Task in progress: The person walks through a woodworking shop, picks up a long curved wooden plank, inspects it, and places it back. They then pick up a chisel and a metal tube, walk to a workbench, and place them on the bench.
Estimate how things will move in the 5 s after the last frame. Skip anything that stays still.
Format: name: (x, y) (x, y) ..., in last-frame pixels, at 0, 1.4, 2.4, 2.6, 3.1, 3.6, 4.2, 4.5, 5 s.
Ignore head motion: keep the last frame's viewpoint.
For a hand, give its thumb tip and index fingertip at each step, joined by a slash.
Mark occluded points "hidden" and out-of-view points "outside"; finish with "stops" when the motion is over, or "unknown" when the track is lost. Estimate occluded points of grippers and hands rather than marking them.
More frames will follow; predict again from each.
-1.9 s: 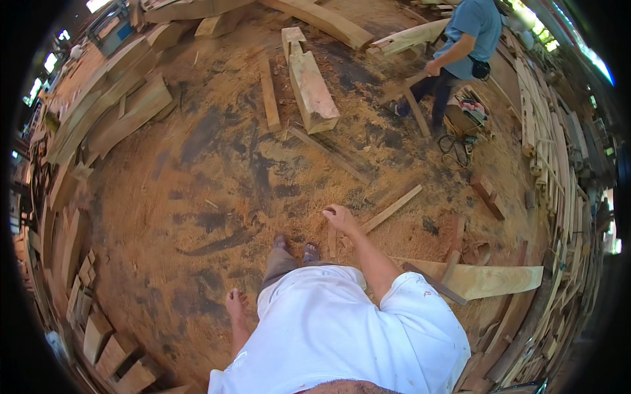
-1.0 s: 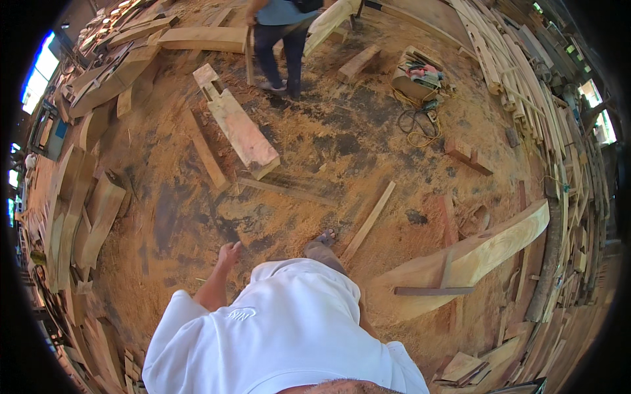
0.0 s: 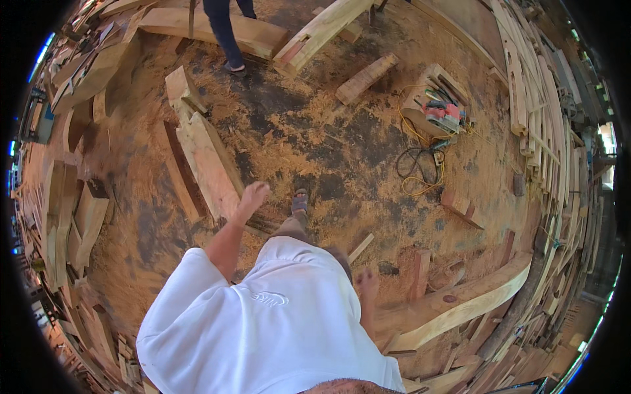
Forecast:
left hand: (268, 187)/(267, 188) (327, 108)/(324, 114) (329, 95)/(326, 100) (331, 89)/(328, 94) (335, 87)/(330, 92) (400, 97)/(398, 99) (400, 111)/(397, 112) (447, 126)/(443, 126) (477, 199)/(472, 197)
right hand: (362, 270)/(361, 270) (408, 162)/(408, 165) (419, 151)/(418, 157) (418, 140)/(418, 146) (406, 166)/(404, 170) (418, 202)/(412, 204) (428, 211)/(420, 214) (425, 226)/(416, 226) (440, 281)/(436, 279)

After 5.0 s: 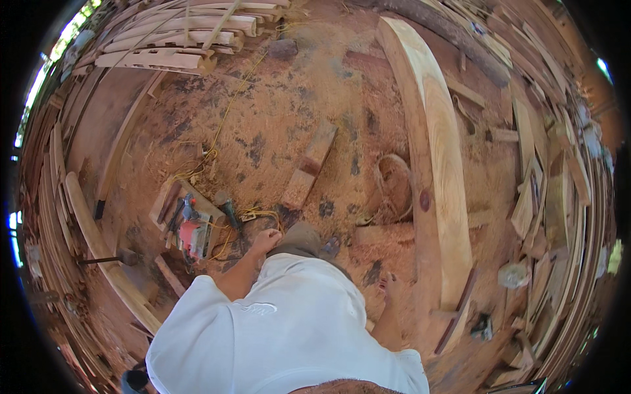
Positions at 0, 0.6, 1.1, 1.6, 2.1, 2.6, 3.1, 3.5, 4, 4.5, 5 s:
left hand: (277, 235)/(277, 235) (304, 173)/(304, 178) (312, 123)/(310, 128) (341, 78)/(340, 82) (306, 54)/(307, 58) (298, 32)/(299, 36) (301, 2)/(301, 5) (301, 5)/(301, 9) outside outside outside
right hand: (387, 272)/(385, 272) (392, 182)/(394, 183) (410, 112)/(410, 117) (406, 57)/(406, 61) (371, 34)/(372, 38) (361, 19)/(362, 22) outside (349, 1)/(350, 3) outside outside outside

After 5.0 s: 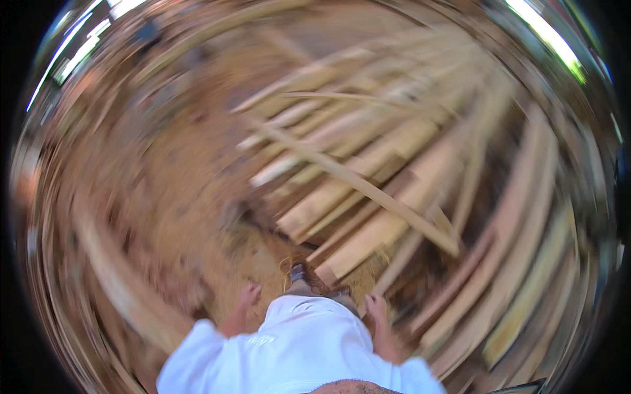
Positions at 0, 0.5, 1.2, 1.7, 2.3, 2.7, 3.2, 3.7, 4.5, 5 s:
shorter flat wooden slat: (353, 179) (353, 179) (353, 179) (353, 179) (353, 179) (353, 179) (363, 204) stops
left hand: (259, 287)/(259, 289) (256, 273)/(256, 277) (288, 300)/(282, 302) (300, 306)/(293, 308) (292, 310)/(289, 311) (345, 271)/(341, 257) (393, 232)/(405, 215) (392, 225)/(403, 215) (391, 225)/(400, 217) (396, 228)/(404, 217)
right hand: (365, 295)/(365, 299) (370, 289)/(370, 290) (436, 253)/(427, 256) (442, 245)/(432, 245) (428, 246)/(419, 244) (414, 248)/(410, 253) (372, 279)/(378, 288) (371, 283)/(375, 291) (418, 279)/(420, 283) (449, 256)/(444, 253)

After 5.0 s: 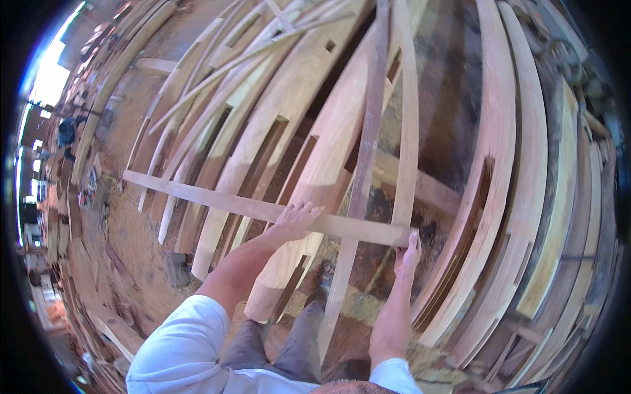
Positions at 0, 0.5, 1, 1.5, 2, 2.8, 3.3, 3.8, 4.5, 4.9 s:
long curved wooden plank with white markings: (374, 103) (374, 161) (375, 182) (445, 216) (458, 137) (450, 157) stops
shorter flat wooden slat: (261, 210) (276, 205) (254, 177) (254, 217) (255, 223) (171, 172) stops
left hand: (313, 230)/(319, 210) (297, 229)/(309, 208) (289, 223)/(303, 201) (284, 242)/(295, 223) (292, 245)/(300, 229) (301, 287)/(303, 277) (270, 330)/(263, 324) (353, 296)/(348, 294) (385, 220)/(376, 220) (390, 164)/(382, 169)
right hand: (418, 236)/(412, 229) (323, 297)/(338, 298) (322, 309)/(337, 311) (394, 336)/(405, 334) (426, 330)/(437, 327) (342, 366)/(350, 362) (418, 330)/(418, 327) (439, 325)/(443, 322) (469, 274)/(468, 274) (477, 245)/(473, 247)

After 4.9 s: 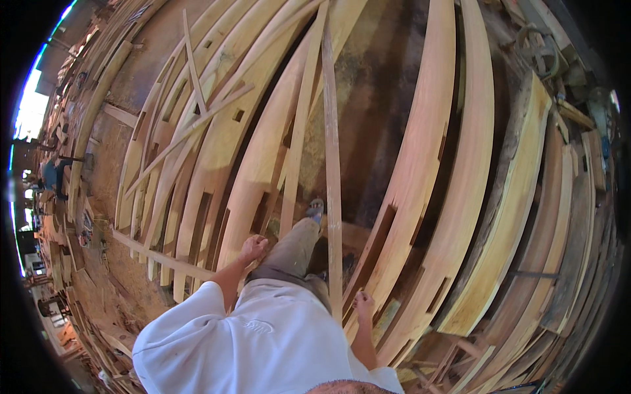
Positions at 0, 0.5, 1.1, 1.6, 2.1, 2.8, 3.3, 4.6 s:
long curved wooden plank with white markings: (331, 138) (331, 138) (331, 138) (329, 54) (368, 46) (395, 18) outside outside
long pale curved wooden strip: (304, 103) (304, 103) (313, 46) (310, 42) (314, 36) (309, 45) (308, 61) (308, 61)
left hand: (266, 241)/(265, 241) (271, 197)/(267, 196) (309, 123)/(292, 114) (306, 117)/(292, 113) (307, 113)/(293, 111) (304, 127)/(289, 124) (307, 118)/(295, 118) outside
right hand: (358, 291)/(358, 291) (356, 257)/(355, 257) (333, 150)/(341, 151) (332, 135)/(334, 141) (393, 124)/(396, 131) (425, 58)/(427, 66) (408, 6)/(414, 15) outside/(446, 4)

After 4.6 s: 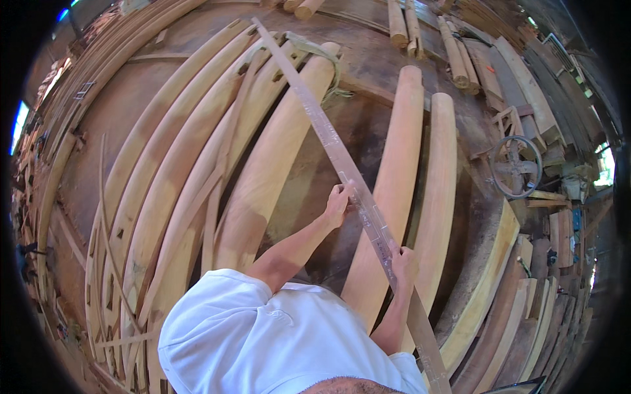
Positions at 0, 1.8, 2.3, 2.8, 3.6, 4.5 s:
long curved wooden plank with white markings: (369, 212) outside outside (370, 9) outside outside
left hand: (351, 183)/(354, 188) outside outside outside (419, 4)/(418, 9) (388, 5)/(380, 10)
right hand: (393, 244)/(397, 256) outside outside outside outside outside

